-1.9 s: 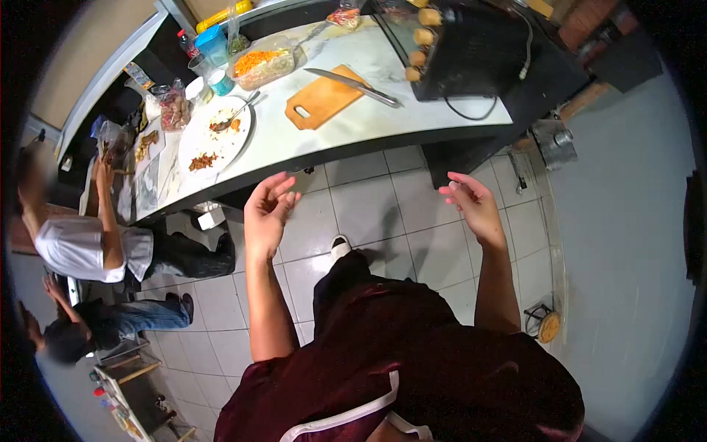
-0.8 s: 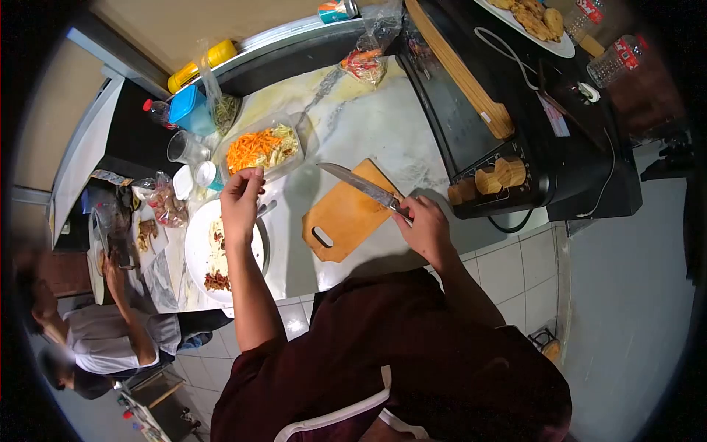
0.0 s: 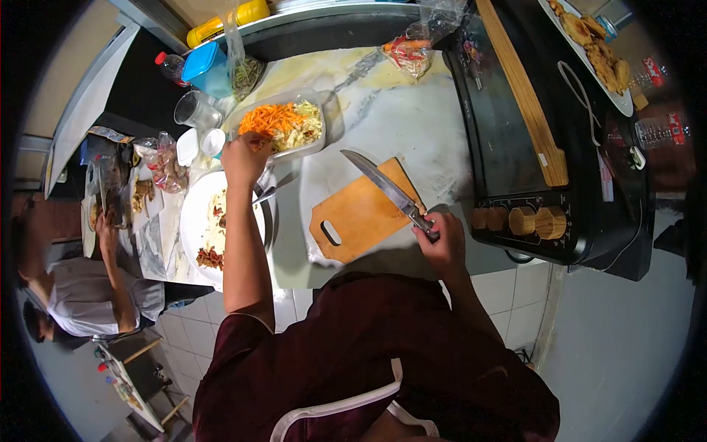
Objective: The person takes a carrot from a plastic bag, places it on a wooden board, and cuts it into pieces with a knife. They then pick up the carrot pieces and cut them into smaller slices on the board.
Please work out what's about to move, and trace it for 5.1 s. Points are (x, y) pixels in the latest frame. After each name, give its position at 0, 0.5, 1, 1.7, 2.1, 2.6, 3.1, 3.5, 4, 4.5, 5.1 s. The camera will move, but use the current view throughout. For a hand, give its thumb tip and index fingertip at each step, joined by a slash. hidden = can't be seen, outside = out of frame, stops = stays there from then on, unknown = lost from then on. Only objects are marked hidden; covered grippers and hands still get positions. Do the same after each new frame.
kitchen knife with dark handle: (392, 192) (392, 193) (391, 191) (398, 183) (400, 181) (399, 183) (404, 179) (401, 175) (406, 180) (394, 181) (396, 180)
left hand: (268, 142)/(260, 136) (252, 146)/(252, 135) (236, 148)/(236, 139) (239, 135)/(234, 129) (253, 138)/(248, 128) (256, 139)/(245, 124) (253, 145)/(249, 132) (261, 132)/(251, 113) (258, 139)/(253, 131) (261, 134)/(252, 119) (259, 131)/(254, 122)
right hand: (419, 227)/(429, 218) (416, 229)/(427, 219) (417, 226)/(425, 221) (424, 220)/(430, 217) (426, 219)/(432, 216) (425, 220)/(430, 217) (430, 219)/(436, 216) (428, 214)/(432, 214) (431, 216)/(437, 214) (417, 216)/(428, 205) (427, 212)/(434, 202)

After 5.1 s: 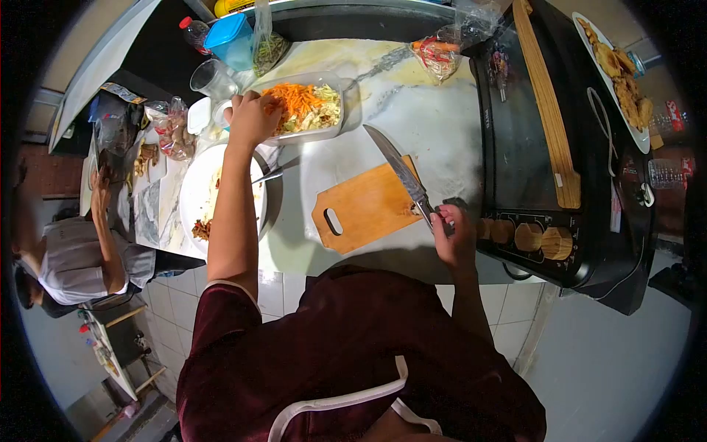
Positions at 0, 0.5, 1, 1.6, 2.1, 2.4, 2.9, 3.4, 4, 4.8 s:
clear plastic bag with vegetables: (445, 46) (445, 46) (445, 46) (445, 46) (445, 46) (445, 46) (445, 46) (450, 51) (448, 44) (411, 176)
whole orange carrot: (441, 46) (441, 46) (441, 46) (441, 46) (441, 46) (441, 46) (441, 46) (448, 49) (446, 45) (403, 184)
left hand: (276, 109)/(272, 99) (262, 116)/(256, 103) (277, 117)/(271, 109) (278, 116)/(272, 104) (281, 114)/(273, 100) (281, 112)/(274, 100) (288, 97)/(281, 88) (429, 69)/(425, 63) (461, 19)/(460, 20) (404, 146)/(421, 122)
right hand: (433, 215)/(442, 206) (435, 212)/(443, 204) (437, 214)/(443, 204) (434, 215)/(438, 208) (432, 215)/(433, 210) (432, 215)/(433, 210) (435, 221)/(438, 213) (450, 262)/(453, 258) (459, 260)/(463, 256) (441, 227)/(449, 210)

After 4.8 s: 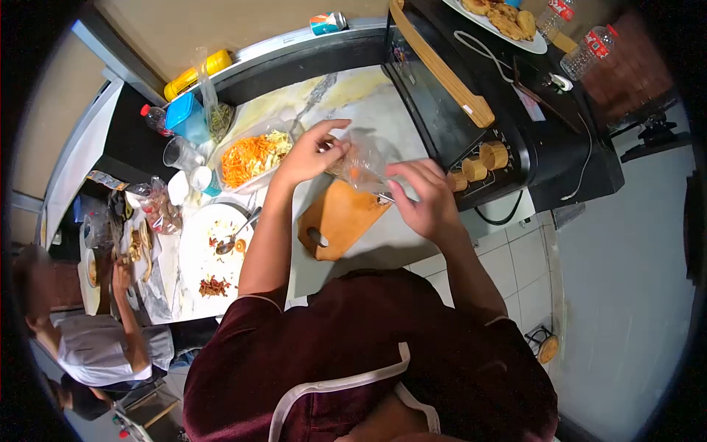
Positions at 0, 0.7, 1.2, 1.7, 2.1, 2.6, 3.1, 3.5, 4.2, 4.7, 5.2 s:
clear plastic bag with vegetables: (360, 166) (357, 167) (360, 166) (356, 163) (358, 159) (367, 154) (364, 152) (366, 150) (375, 152) (375, 147) (372, 152)
whole orange carrot: (356, 173) (351, 163) (356, 163) (354, 158) (358, 156) (364, 152) (361, 145) (364, 140) (376, 145) (392, 159) (420, 197)
left hand: (344, 145)/(350, 122) (306, 181)/(304, 181) (331, 180)/(328, 179) (341, 175)/(336, 168) (347, 173)/(348, 158) (349, 164)/(354, 151) (345, 151)/(343, 136) (350, 150)/(345, 140) (358, 165)/(354, 146) (347, 146)/(342, 136) (336, 151)/(331, 131)
right hand: (393, 185)/(392, 168) (404, 166)/(392, 163) (407, 175)/(397, 171) (379, 176)/(379, 167) (381, 168)/(375, 169) (382, 164)/(385, 156) (365, 162)/(385, 156) (369, 162)/(389, 154) (389, 159)/(398, 153) (401, 175)/(404, 160) (439, 208)/(446, 193)

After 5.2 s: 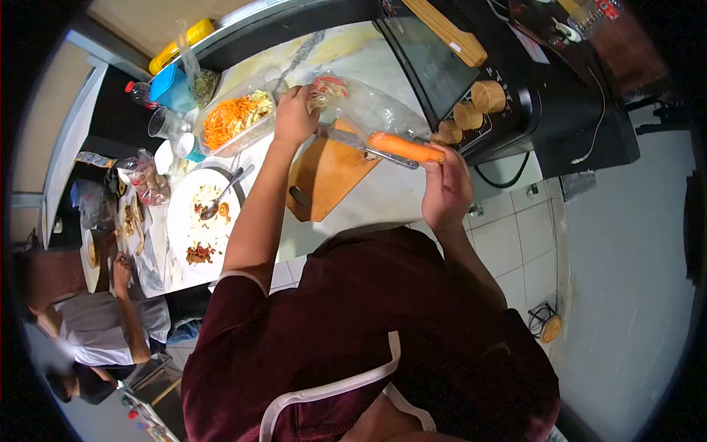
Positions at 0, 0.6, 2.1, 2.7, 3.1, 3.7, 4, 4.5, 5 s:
whole orange carrot: (405, 148) (370, 155) (316, 122) (300, 131) (290, 143) (249, 151) (250, 153) (272, 139) (277, 135)
left hand: (318, 105)/(312, 84) (323, 171)/(327, 157) (272, 154)/(266, 139) (276, 152)/(271, 138) (291, 149)/(287, 140) (238, 153)/(253, 137) (234, 157)/(255, 137) (260, 142)/(278, 123) (263, 141)/(269, 125)
right hand: (426, 159)/(433, 141) (408, 147)/(402, 136) (353, 137)/(341, 122) (332, 143)/(325, 122) (318, 161)/(314, 144) (350, 145)/(347, 134) (343, 147)/(338, 138) (298, 166)/(291, 160) (306, 159)/(301, 145)

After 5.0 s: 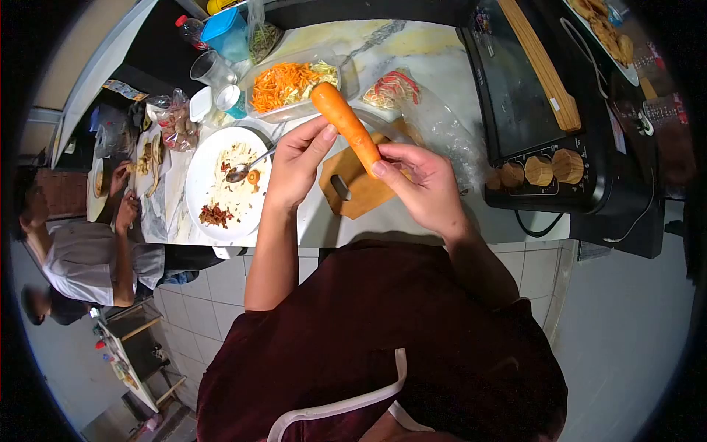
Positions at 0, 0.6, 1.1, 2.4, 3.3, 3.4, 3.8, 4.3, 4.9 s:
whole orange carrot: (349, 127) (350, 133) (351, 139) (352, 143) (359, 142) (359, 140) (358, 139) (351, 143) (345, 151)
left hand: (331, 128)/(340, 111) (326, 131)/(340, 120) (328, 140)/(340, 127) (329, 144)/(337, 138) (345, 152)/(348, 136) (344, 149)/(347, 135) (339, 146)/(344, 137) (325, 141)/(336, 139) (324, 143)/(334, 149)
right hand: (376, 166)/(372, 147) (381, 159)/(386, 138) (382, 162)/(388, 142) (384, 159)/(375, 153) (387, 157)/(378, 147) (389, 157)/(378, 148) (393, 153)/(382, 145) (385, 159)/(376, 152) (403, 175)/(399, 167)

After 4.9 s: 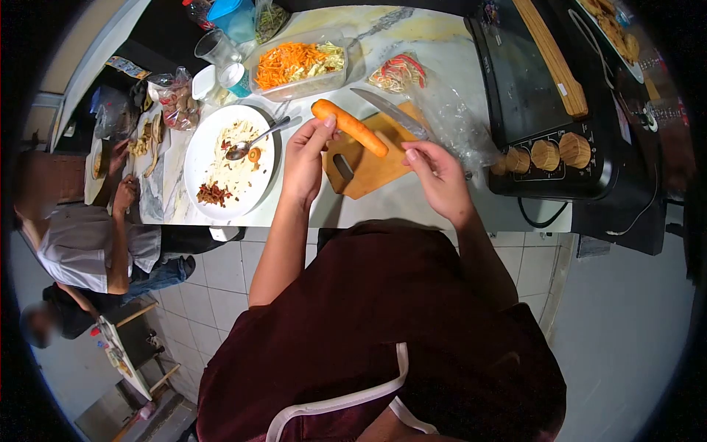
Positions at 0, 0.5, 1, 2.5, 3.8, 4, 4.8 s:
kitchen knife with dark handle: (402, 118) (402, 118) (418, 131) (404, 147) (401, 135) stops
whole orange carrot: (350, 126) (375, 146) (376, 147) (371, 140) stops
left hand: (330, 117)/(339, 123) (358, 137)/(361, 145) (369, 174)/(365, 188) (368, 143)/(360, 134) (370, 150)/(366, 137) stops
right hand: (409, 152)/(405, 146) (452, 175)/(460, 159) (440, 173)/(444, 165) (423, 189)/(420, 194) (416, 178)/(424, 186) (414, 179)/(423, 185) (405, 182)/(417, 189)

